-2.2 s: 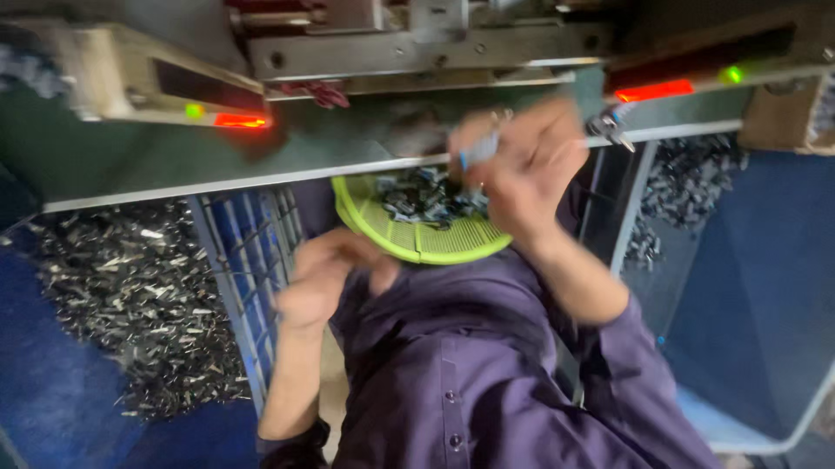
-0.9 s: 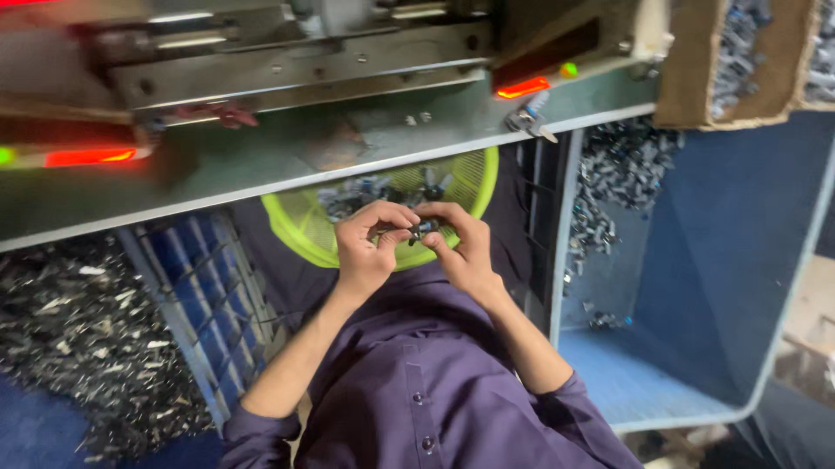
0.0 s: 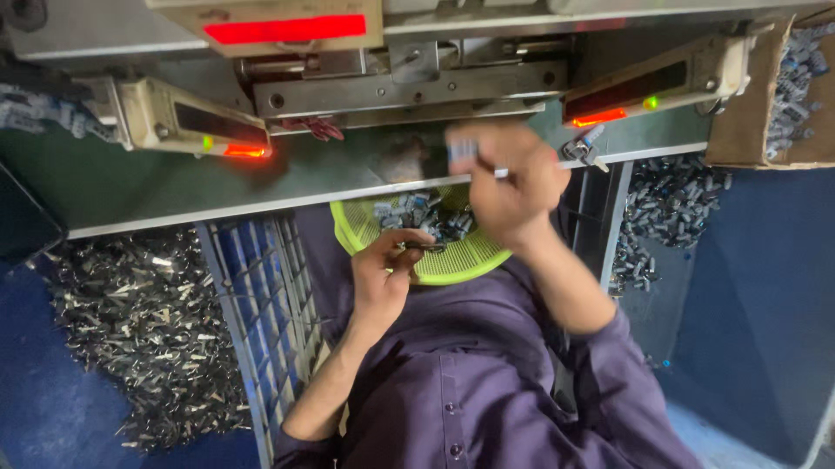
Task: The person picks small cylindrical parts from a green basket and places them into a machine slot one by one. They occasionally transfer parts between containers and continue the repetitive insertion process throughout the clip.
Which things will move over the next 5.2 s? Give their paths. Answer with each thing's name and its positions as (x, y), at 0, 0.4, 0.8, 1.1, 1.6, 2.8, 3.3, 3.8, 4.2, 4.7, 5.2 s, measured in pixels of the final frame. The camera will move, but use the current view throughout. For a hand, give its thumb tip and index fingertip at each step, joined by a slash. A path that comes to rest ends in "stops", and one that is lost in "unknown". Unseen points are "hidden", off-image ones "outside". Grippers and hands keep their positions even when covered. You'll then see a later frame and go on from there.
grey lock cylinder with blue cap: hidden hidden (416, 251) (430, 229) (438, 224) hidden hidden hidden hidden hidden hidden
grey lock cylinder with blue cap: hidden hidden hidden hidden hidden hidden (428, 242) (417, 193) hidden hidden hidden
grey lock cylinder with blue cap: hidden hidden hidden hidden hidden hidden hidden hidden hidden (405, 244) (431, 231)
black-headed keys on a ring: (420, 245) (412, 272) (405, 256) (400, 240) hidden hidden hidden hidden hidden hidden hidden
black-headed keys on a ring: hidden hidden hidden hidden hidden hidden (411, 245) (386, 243) (379, 269) (386, 248) (399, 242)
left hand: (418, 250)/(424, 238) (402, 256)/(414, 264) (402, 260)/(402, 257) (414, 245)/(407, 233) (241, 423)/(224, 413) (475, 257)/(479, 249) (412, 252)/(411, 239) (383, 254)/(379, 246) (365, 257)/(376, 260) (396, 257)/(379, 232) (415, 243)/(407, 230)
right hand: (480, 142)/(489, 146) (452, 83)/(427, 62) (419, 246)/(419, 239) (436, 232)/(452, 211) (437, 222)/(450, 213) (469, 247)/(475, 231) (424, 249)/(435, 231) (423, 202)/(422, 182) (400, 90)/(389, 56) (409, 251)/(403, 230) (437, 229)/(447, 218)

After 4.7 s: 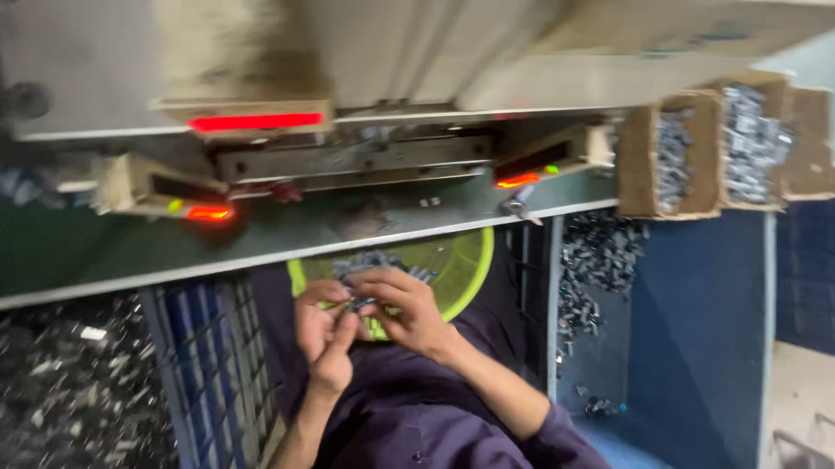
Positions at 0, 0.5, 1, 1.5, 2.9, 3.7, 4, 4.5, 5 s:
grey lock cylinder with blue cap: (360, 302) (384, 288) (397, 280) (376, 121) hidden hidden hidden hidden hidden
grey lock cylinder with blue cap: hidden hidden hidden hidden (379, 298) (437, 214) hidden hidden hidden
grey lock cylinder with blue cap: hidden hidden hidden hidden hidden hidden hidden (375, 299) (392, 283)
black-headed keys on a ring: (342, 307) (353, 300) outside hidden hidden hidden hidden hidden hidden
black-headed keys on a ring: hidden hidden hidden hidden hidden (360, 295) (365, 307) (351, 313) (359, 297)
left hand: (351, 316)/(334, 292) (369, 300)/(361, 289) outside (394, 306)/(393, 299) (378, 309)/(371, 294) (349, 302)/(348, 293) (369, 305)/(372, 296) (345, 308)/(356, 313) (369, 292)/(363, 282)
right hand: (364, 309)/(358, 289) (391, 287)/(400, 276) (393, 291)/(401, 267) (380, 117)/(383, 116) (398, 299)/(397, 290) (434, 213)/(457, 209) (400, 134)/(382, 135) (368, 303)/(364, 280) (395, 284)/(405, 269)

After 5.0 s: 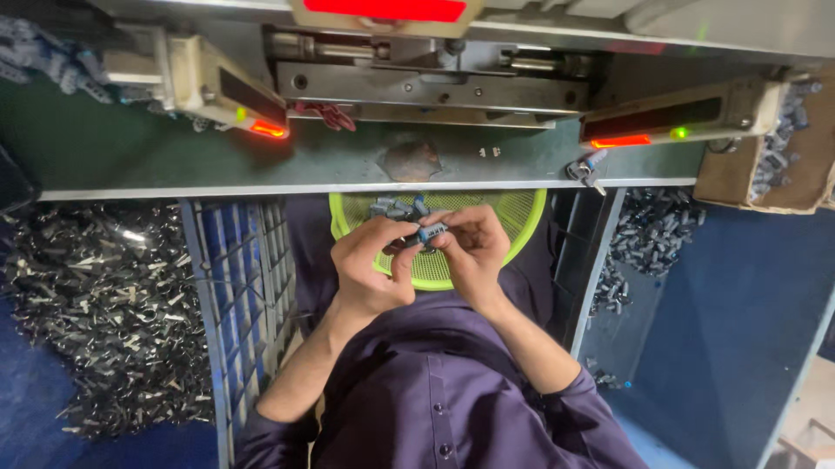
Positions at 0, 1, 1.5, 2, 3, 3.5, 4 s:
grey lock cylinder with blue cap: (431, 233) (462, 55) (418, 52) (419, 59) hidden hidden hidden
black-headed keys on a ring: hidden hidden hidden hidden (425, 252) (142, 398) hidden
left hand: (412, 239)/(408, 228) (395, 255)/(390, 248) (435, 231)/(431, 217) (414, 241)/(422, 234) (414, 252)/(419, 242) (72, 342)/(167, 345) (400, 232)/(400, 234)
right hand: (437, 234)/(450, 220) (489, 68)/(495, 70) (468, 65)/(452, 51) (475, 235)/(474, 230) (444, 248)/(459, 233) (457, 212)/(467, 209) unknown

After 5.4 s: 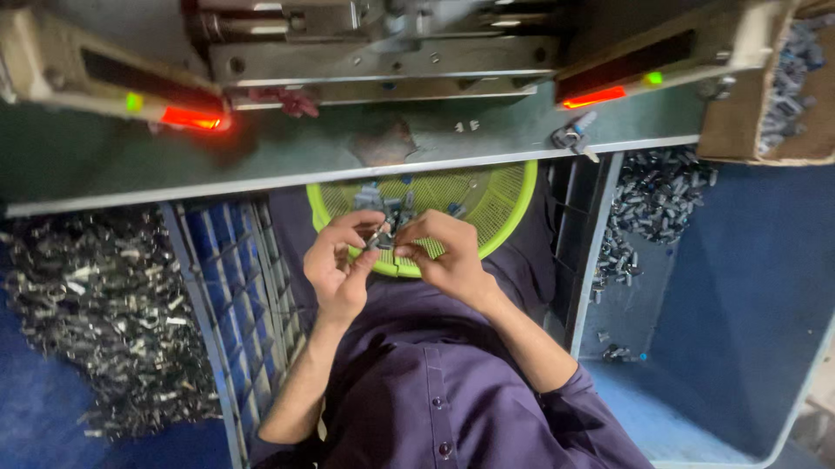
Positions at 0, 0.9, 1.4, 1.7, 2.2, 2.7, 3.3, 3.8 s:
grey lock cylinder with blue cap: hidden hidden hidden hidden (408, 229) (440, 114) (402, 6) hidden
black-headed keys on a ring: hidden hidden hidden hidden (382, 237) (386, 220) (385, 238) (392, 230)
left hand: (374, 248)/(358, 243) (356, 252)/(352, 244) (377, 245)/(370, 235) (393, 237)/(393, 216) (397, 239)/(393, 233) (388, 222)/(394, 220) (393, 228)/(399, 241) (405, 236)/(396, 223)
right hand: (396, 250)/(403, 235) (416, 226)/(404, 217) (390, 250)/(385, 236) (422, 236)/(407, 231) (409, 234)/(427, 222) (450, 115)/(465, 109) (459, 68)/(426, 42) (417, 231)/(418, 228)

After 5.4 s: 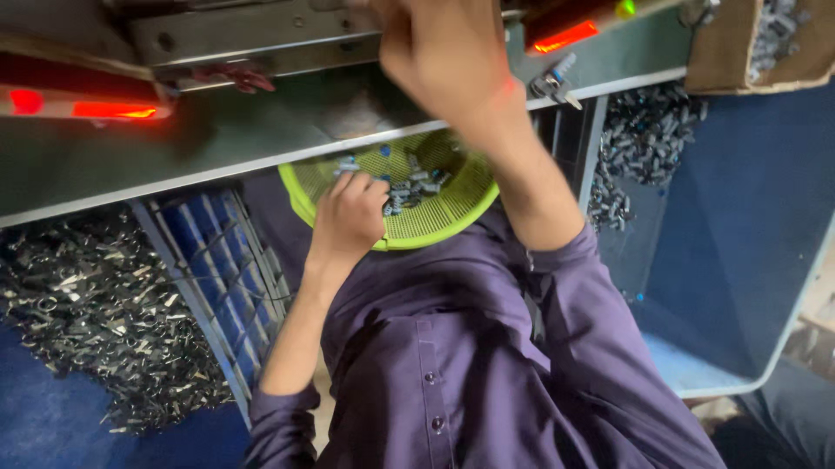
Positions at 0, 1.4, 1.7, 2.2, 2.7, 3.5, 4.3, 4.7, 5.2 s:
grey lock cylinder with blue cap: hidden hidden hidden hidden hidden (403, 227) (415, 219) (420, 215) (409, 232)
left hand: (382, 198)/(384, 196) (377, 214)/(373, 205) (375, 239)/(377, 224) (361, 203)/(365, 184) (380, 195)/(378, 190) (405, 220)/(400, 209) (405, 232)/(402, 212) (388, 228)/(368, 197) (386, 229)/(388, 224)
right hand: (393, 17)/(375, 6) (413, 202)/(422, 182) (408, 187)/(426, 176) unknown

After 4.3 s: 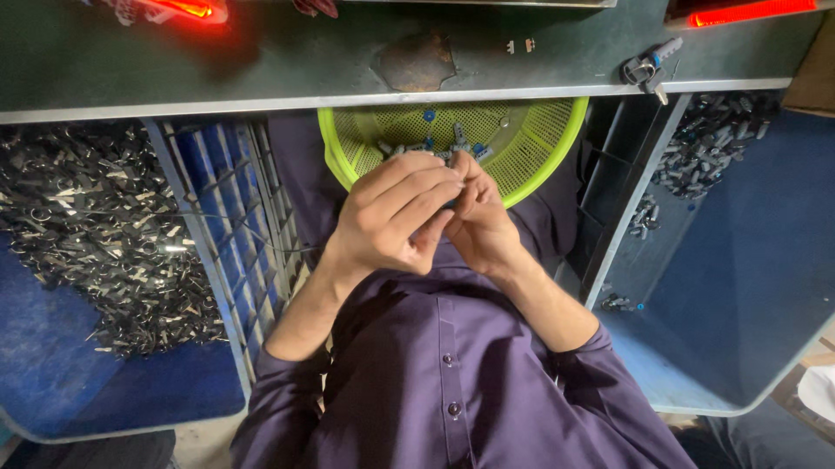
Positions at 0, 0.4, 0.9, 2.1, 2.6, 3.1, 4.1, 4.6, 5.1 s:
left hand: (449, 206)/(454, 184) (433, 198)/(419, 160) (422, 197)/(429, 193) (409, 176)/(402, 168) (419, 176)/(421, 168) (417, 170)/(413, 156) (419, 181)/(416, 175) (424, 155)/(417, 154) (416, 179)/(411, 173)
right hand: (459, 195)/(457, 176) (461, 202)/(485, 176) (447, 202)/(475, 186) unknown

